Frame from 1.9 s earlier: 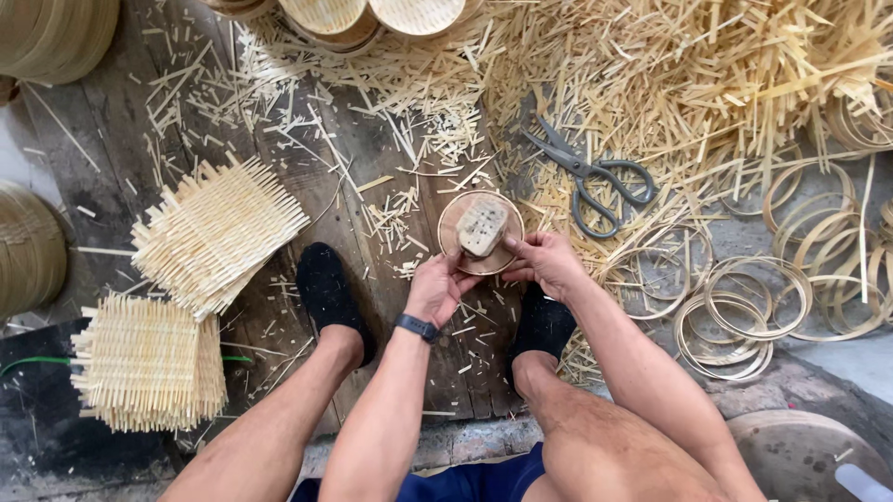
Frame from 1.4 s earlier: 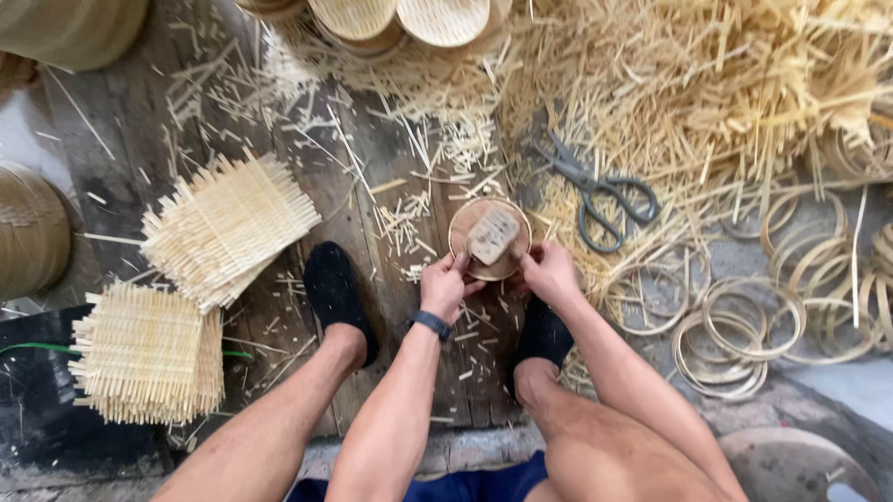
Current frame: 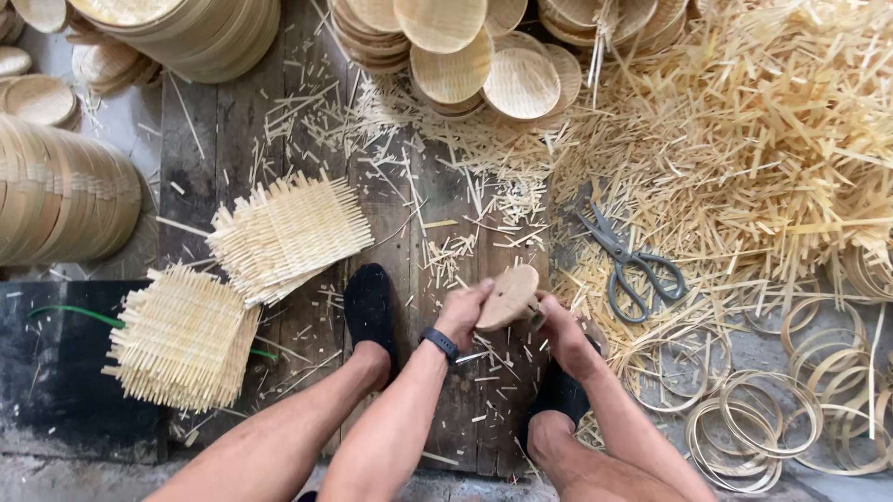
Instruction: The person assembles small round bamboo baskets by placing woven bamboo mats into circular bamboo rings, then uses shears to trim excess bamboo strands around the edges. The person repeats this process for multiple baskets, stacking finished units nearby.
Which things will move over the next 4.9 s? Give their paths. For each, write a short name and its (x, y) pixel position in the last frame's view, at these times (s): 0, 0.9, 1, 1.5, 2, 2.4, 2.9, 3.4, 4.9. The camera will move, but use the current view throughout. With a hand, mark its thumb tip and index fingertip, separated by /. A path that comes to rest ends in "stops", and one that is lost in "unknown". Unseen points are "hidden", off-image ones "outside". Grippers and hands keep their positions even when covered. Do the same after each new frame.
woven bamboo mat: (292, 234) (289, 228) (289, 223) (509, 299) (505, 294) stops
thin bamboo ring: hidden hidden hidden hidden hidden hidden (701, 344) (707, 349) (517, 320)
left hand: (491, 280)/(500, 289) (318, 262)/(308, 244) (308, 245)/(310, 239) (495, 350)/(507, 334) (463, 291)/(453, 275) (462, 276)/(439, 257) (464, 232)/(460, 222) (687, 305)/(710, 317) (481, 257)/(472, 284)
right hand: (547, 304)/(527, 291) (548, 310)/(535, 312) (547, 311)/(535, 312) (550, 301)/(546, 292) (538, 301)/(542, 295) (628, 289)/(641, 282) (733, 333)/(742, 332) (698, 407)/(764, 360) (579, 270)/(570, 302)

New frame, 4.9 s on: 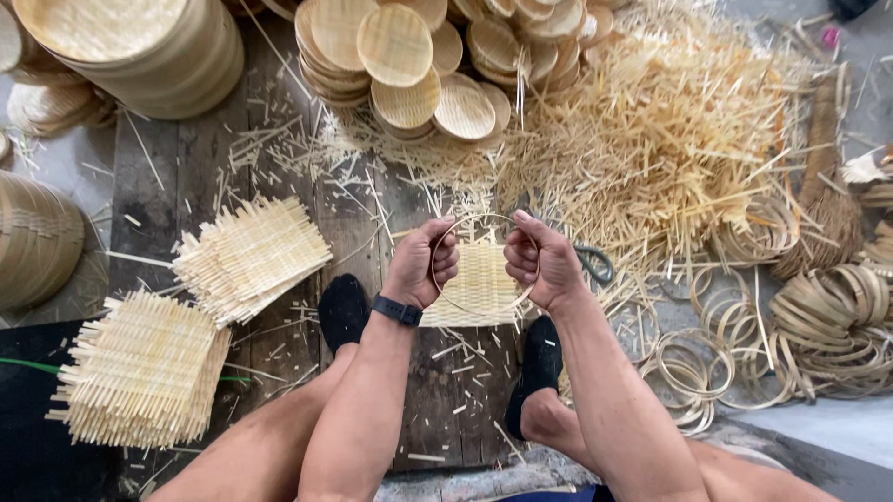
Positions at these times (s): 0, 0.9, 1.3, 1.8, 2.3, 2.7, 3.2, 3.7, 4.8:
thin bamboo ring: (483, 264) (454, 278) (455, 289) (467, 287) (471, 287) (486, 289) (489, 285) (487, 290) (474, 289)
left hand: (447, 218)/(443, 240) (419, 276)/(417, 272) (419, 287)/(419, 277) (437, 280)/(431, 275) (441, 281)/(438, 273) (482, 249)/(486, 245) (486, 249)/(486, 245) (482, 244)/(480, 242) (454, 244)/(441, 237)
right hand: (523, 214)/(520, 241) (488, 274)/(491, 270) (486, 282)/(491, 280) (499, 274)/(502, 273) (504, 278)/(511, 276) (474, 318)/(473, 331) (482, 310)/(477, 324) (477, 313)/(473, 320) (454, 242)/(466, 248)

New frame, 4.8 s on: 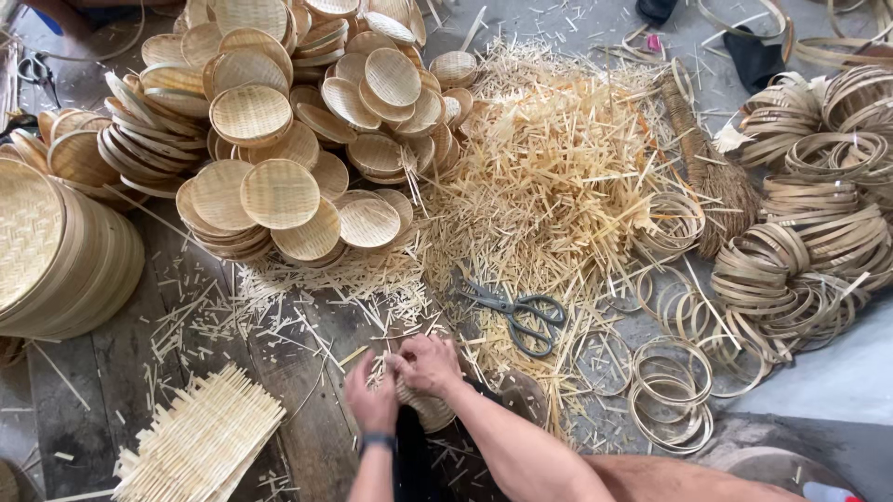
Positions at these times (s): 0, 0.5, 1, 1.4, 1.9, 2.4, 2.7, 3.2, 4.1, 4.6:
round wooden mold with block handle: hidden hidden (412, 375) (413, 377) (423, 364) (426, 369) (428, 370) (431, 372) (427, 384) (425, 383)
large gray metal shears: (511, 310) (511, 310) (511, 310) (499, 332) (506, 357) (482, 352) (476, 350) (482, 351) stops
woven bamboo mat: (426, 397) (425, 391) (413, 377) (412, 372) (421, 360) (423, 363) (424, 363) (426, 368) (420, 381) (419, 380)
thin bamboo ring: (426, 397) (424, 391) (411, 378) (409, 377) (420, 364) (423, 367) (424, 367) (426, 373) (420, 386) (420, 384)
left hand: (393, 359)/(379, 357) (409, 372)/(396, 357) (412, 418)/(417, 412) (432, 389)/(408, 355) (406, 388)/(430, 347) (443, 382)/(405, 356) (442, 391)/(410, 357) (442, 397)/(417, 352) (426, 406)/(426, 359) (446, 398)/(413, 364)
right hand: (387, 361)/(402, 362) (428, 331)/(423, 329) (530, 337)/(533, 334) (522, 362)/(528, 338) (507, 381)/(528, 372) (496, 358)/(517, 351) (498, 351)/(512, 345) (506, 345)/(514, 347) (493, 357)/(507, 350) (499, 356)/(506, 349)

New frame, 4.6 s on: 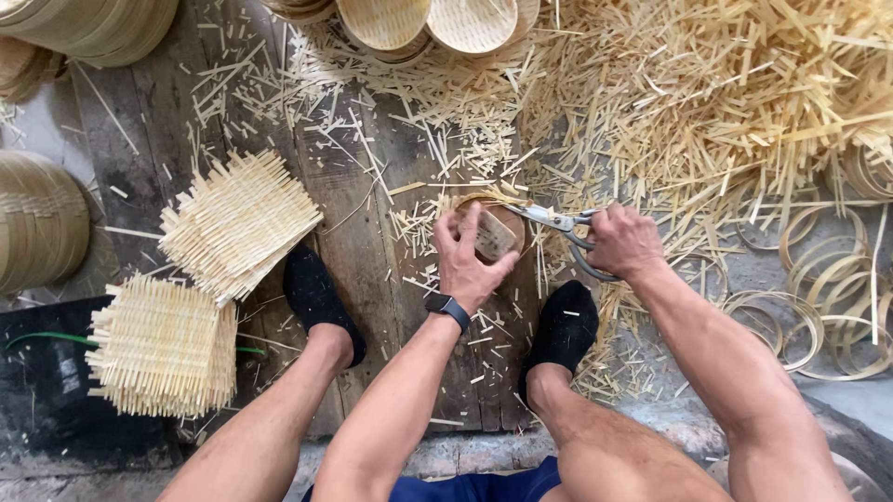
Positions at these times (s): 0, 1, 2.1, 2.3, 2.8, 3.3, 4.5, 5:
round wooden mold with block handle: (491, 233) (487, 239) (485, 254) (500, 263) (499, 248) (496, 259) (505, 291) (468, 272)
large gray metal shears: (565, 223) (556, 222) (621, 208) (611, 208) stops
woven bamboo mat: (486, 231) (486, 239) (490, 252) (507, 250) (499, 255) (497, 259) (464, 16) (464, 16)
thin bamboo ring: (486, 231) (486, 239) (490, 252) (507, 250) (499, 255) (497, 259) (464, 16) (464, 16)
left hand: (508, 256)/(486, 208) (500, 267)/(484, 214) (472, 218)/(471, 218) (496, 223)/(498, 219) (465, 234)/(474, 238) (467, 273)/(473, 262) (384, 113)/(390, 99) (451, 248)/(447, 237)
right hand: (590, 230)/(603, 225) (572, 244)/(596, 221) (619, 248)/(653, 217) (547, 250)/(550, 233) (534, 251)/(529, 259) (530, 264)/(529, 274) (532, 282)/(522, 276) (508, 265)/(505, 254)

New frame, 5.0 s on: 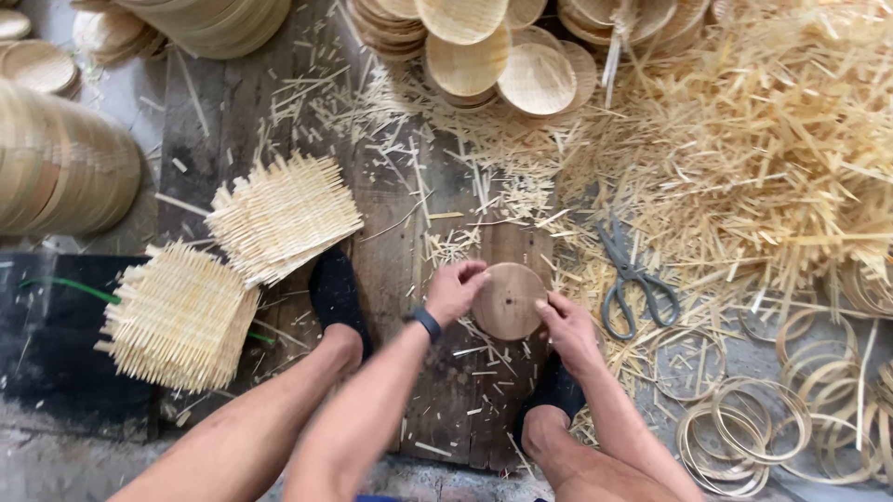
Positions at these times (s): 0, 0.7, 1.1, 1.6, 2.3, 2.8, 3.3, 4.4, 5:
woven bamboo mat: (285, 216) (300, 207) (434, 178) (511, 290) (516, 289) stops
thin bamboo ring: hidden hidden hidden (700, 373) (700, 373) (697, 379) (665, 353) (524, 251) (525, 295)
left hand: (487, 278)/(484, 268) (319, 241)/(310, 224) (408, 254)/(416, 251) (476, 286)/(472, 278) (477, 286)/(464, 272) (457, 251)/(444, 242) (663, 332)/(671, 292) (454, 219)/(474, 253) (485, 238)/(474, 265)
right hand: (537, 305)/(534, 296) (551, 306)/(543, 299) (594, 288)/(564, 281) (537, 300)/(544, 293) (610, 302)/(621, 297) (727, 387)/(732, 387) (700, 328)/(690, 314) (623, 245)/(584, 254) (572, 252)/(552, 274)

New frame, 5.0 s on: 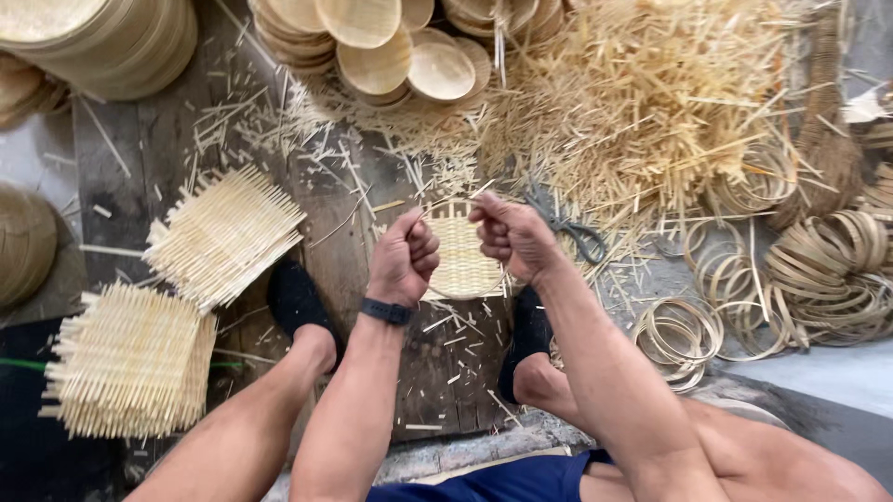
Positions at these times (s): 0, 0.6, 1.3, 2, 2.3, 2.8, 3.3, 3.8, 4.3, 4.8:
woven bamboo mat: (465, 255) (465, 255) (465, 255) (465, 255) (465, 255) (472, 234) (460, 248) (455, 231) (454, 231) (492, 204)
thin bamboo ring: (459, 248) (446, 260) (451, 260) (452, 263) (452, 259) (471, 244) (455, 256) (450, 237) (447, 232) (479, 211)
left hand: (413, 205)/(409, 229) (412, 255)/(407, 247) (418, 259)/(410, 256) (418, 264)/(411, 261) (418, 255)/(413, 252) (456, 208)/(462, 209) (451, 214)/(448, 221) (423, 211)/(418, 212) (428, 208)/(424, 202) (480, 246)/(481, 236)
right hand: (487, 195)/(476, 219) (476, 250)/(480, 246) (481, 247)/(485, 242) (480, 250)/(481, 246) (487, 248)/(495, 263) (458, 282)/(460, 302) (475, 222)/(484, 235) (566, 158)/(563, 165) (687, 220)/(704, 206) (600, 229)/(603, 229)

